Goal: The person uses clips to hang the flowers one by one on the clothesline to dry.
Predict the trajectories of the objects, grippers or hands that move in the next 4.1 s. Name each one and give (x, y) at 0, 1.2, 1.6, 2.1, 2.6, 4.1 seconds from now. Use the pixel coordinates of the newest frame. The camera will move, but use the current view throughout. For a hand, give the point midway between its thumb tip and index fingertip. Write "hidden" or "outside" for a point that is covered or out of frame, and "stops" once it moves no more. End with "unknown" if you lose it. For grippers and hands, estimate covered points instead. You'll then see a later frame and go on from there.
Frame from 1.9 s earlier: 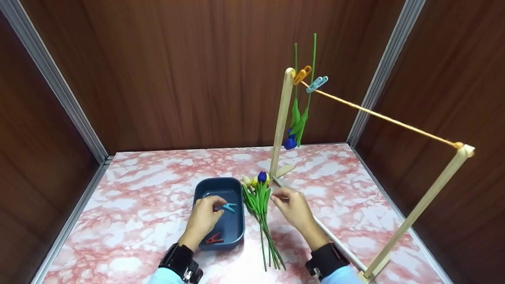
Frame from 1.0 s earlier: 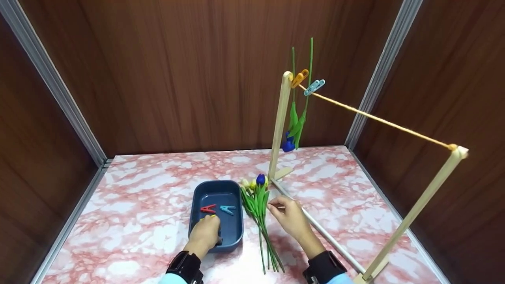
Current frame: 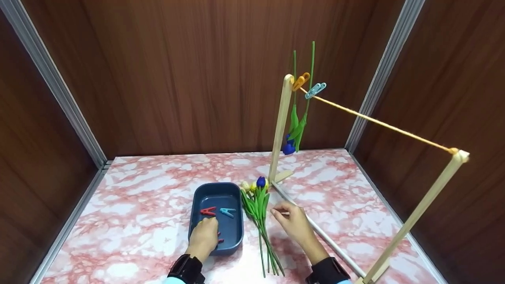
red clothespin: (220, 241) (237, 207) (242, 204) (253, 201) (255, 199) (266, 193)
left hand: (219, 229) (241, 206) (247, 202) (258, 201) (261, 201) (249, 205)
right hand: (276, 208) (270, 205) (267, 200) (259, 195) (257, 197) (268, 186)

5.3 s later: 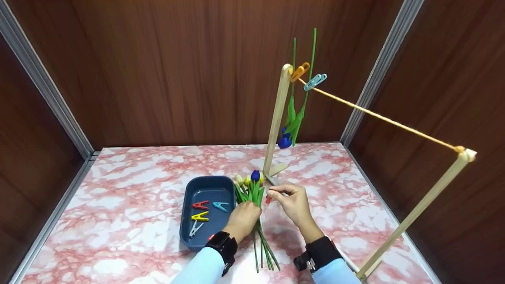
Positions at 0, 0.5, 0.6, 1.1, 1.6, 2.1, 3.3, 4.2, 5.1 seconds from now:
red clothespin: (268, 200) (268, 201) (269, 200) (279, 190) (279, 186) (280, 178) (323, 107) (330, 88) (324, 96)
pale pink tulip: (252, 209) (254, 211) (253, 211) (244, 181) (241, 165) (256, 157) (310, 122) (320, 111) (321, 108)
left hand: (256, 212) (255, 212) (255, 210) (255, 184) (249, 159) (262, 151) (313, 119) (325, 109) (325, 106)
right hand: (272, 187) (273, 190) (274, 189) (284, 180) (284, 175) (287, 168) (339, 93) (345, 71) (337, 80)

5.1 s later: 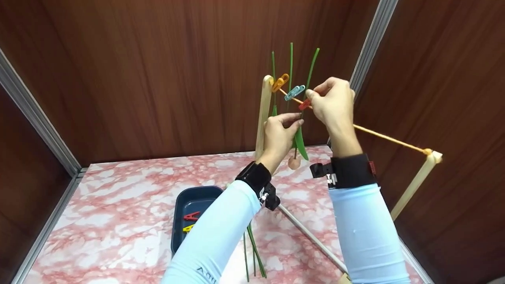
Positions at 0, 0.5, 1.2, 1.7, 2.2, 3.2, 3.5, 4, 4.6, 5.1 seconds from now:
gray clothespin: hidden hidden hidden hidden hidden hidden hidden hidden (199, 232) (197, 218)
left hand: (306, 115) (300, 115) (257, 129) (237, 152) (220, 187) (196, 229) (197, 231) (198, 230) (200, 229) (202, 213)
right hand: (315, 89) (313, 90) (319, 84) (297, 133) (279, 177) (260, 212) (260, 214) (260, 215) (259, 216) (256, 214)

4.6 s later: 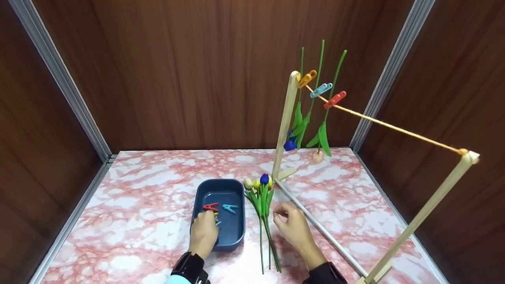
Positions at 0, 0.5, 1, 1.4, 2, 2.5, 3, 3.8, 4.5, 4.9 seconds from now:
gray clothespin: (218, 222) (217, 208) (227, 203) (238, 198) (252, 197) (253, 196) (255, 200) (267, 197) (280, 206) (279, 208)
left hand: (219, 219) (222, 204) (231, 202) (242, 199) (255, 199) (257, 200) (259, 200) (256, 202) (271, 218) (272, 221)
right hand: (277, 211) (274, 209) (269, 206) (261, 200) (254, 191) (254, 192) (255, 193) (269, 183) (284, 192) (284, 195)

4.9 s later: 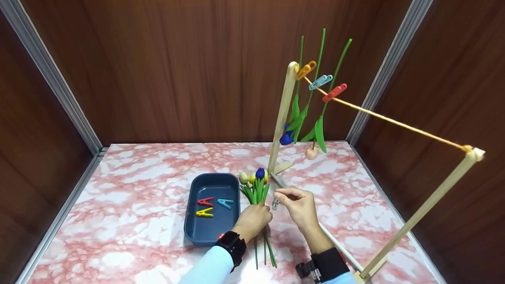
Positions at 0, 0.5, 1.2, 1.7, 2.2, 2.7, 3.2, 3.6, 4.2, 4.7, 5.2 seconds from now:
gray clothespin: (275, 203) (281, 201) (294, 187) (298, 172) (314, 140) (358, 94) (355, 92) (348, 98) (345, 101) stops
blue tulip: (263, 210) (267, 209) (266, 175) (271, 160) (299, 144) (326, 125) (339, 108) (341, 107) (338, 109) stops
left hand: (267, 216) (271, 209) (270, 175) (276, 155) (302, 142) (329, 125) (344, 105) (346, 104) (343, 105) (341, 104) (344, 112)
right hand: (280, 190) (284, 188) (300, 175) (304, 160) (322, 124) (373, 74) (369, 71) (362, 79) (358, 83) stops

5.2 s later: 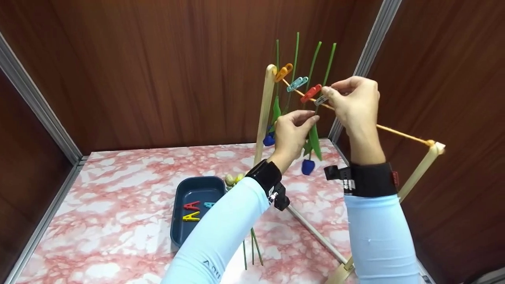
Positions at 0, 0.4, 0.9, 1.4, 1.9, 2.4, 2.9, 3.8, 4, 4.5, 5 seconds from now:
yellow clothespin: (191, 217) (191, 217) (191, 217) (191, 217) (191, 217) (191, 217) (191, 217) (197, 222) (194, 210) (204, 203) (220, 210)
left hand: (322, 112) (322, 110) (317, 111) (266, 135) (221, 165) (205, 193) (202, 212) (204, 212) (206, 204) (216, 195) (231, 201)
right hand: (331, 86) (330, 87) (328, 88) (332, 85) (328, 132) (275, 181) (263, 193) (257, 203) (258, 203) (246, 202) (232, 202)

